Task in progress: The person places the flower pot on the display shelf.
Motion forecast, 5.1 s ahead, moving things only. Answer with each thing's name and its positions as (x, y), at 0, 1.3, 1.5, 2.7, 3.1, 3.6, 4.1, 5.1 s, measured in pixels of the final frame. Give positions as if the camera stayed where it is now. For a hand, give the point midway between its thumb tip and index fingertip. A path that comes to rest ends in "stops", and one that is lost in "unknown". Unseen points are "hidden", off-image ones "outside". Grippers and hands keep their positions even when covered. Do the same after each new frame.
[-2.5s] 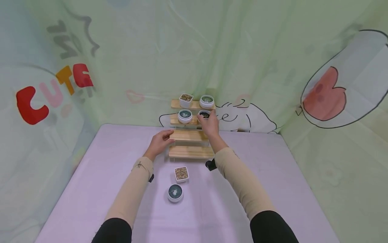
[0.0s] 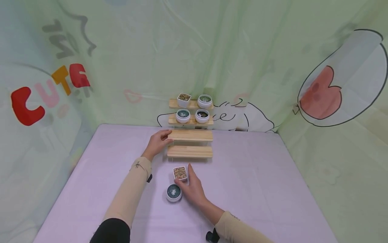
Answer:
square white pot with tan pebbles: (180, 174) (179, 173) (179, 172) (187, 146) (186, 140) (185, 136) (184, 133) (183, 131)

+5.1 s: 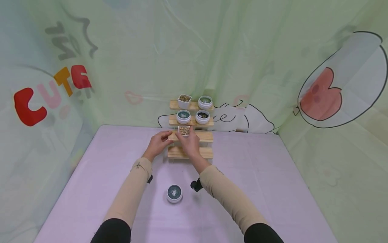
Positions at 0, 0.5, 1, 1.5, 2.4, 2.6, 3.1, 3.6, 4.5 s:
right hand: (194, 128) (193, 128) (196, 137) (200, 150) (193, 178) (190, 183) (185, 189) stops

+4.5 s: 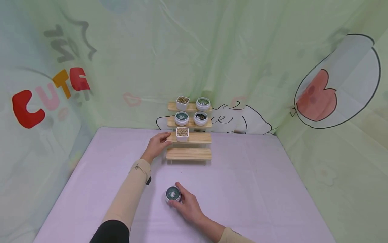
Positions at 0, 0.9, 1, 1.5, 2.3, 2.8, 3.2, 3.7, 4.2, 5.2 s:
round white pot with teal succulent: (173, 195) (184, 177) (186, 175) (191, 167) (197, 155) (201, 146) (201, 141) (200, 138) stops
right hand: (182, 191) (194, 174) (195, 172) (200, 164) (206, 152) (211, 143) (212, 138) (210, 136) (208, 135) (209, 132)

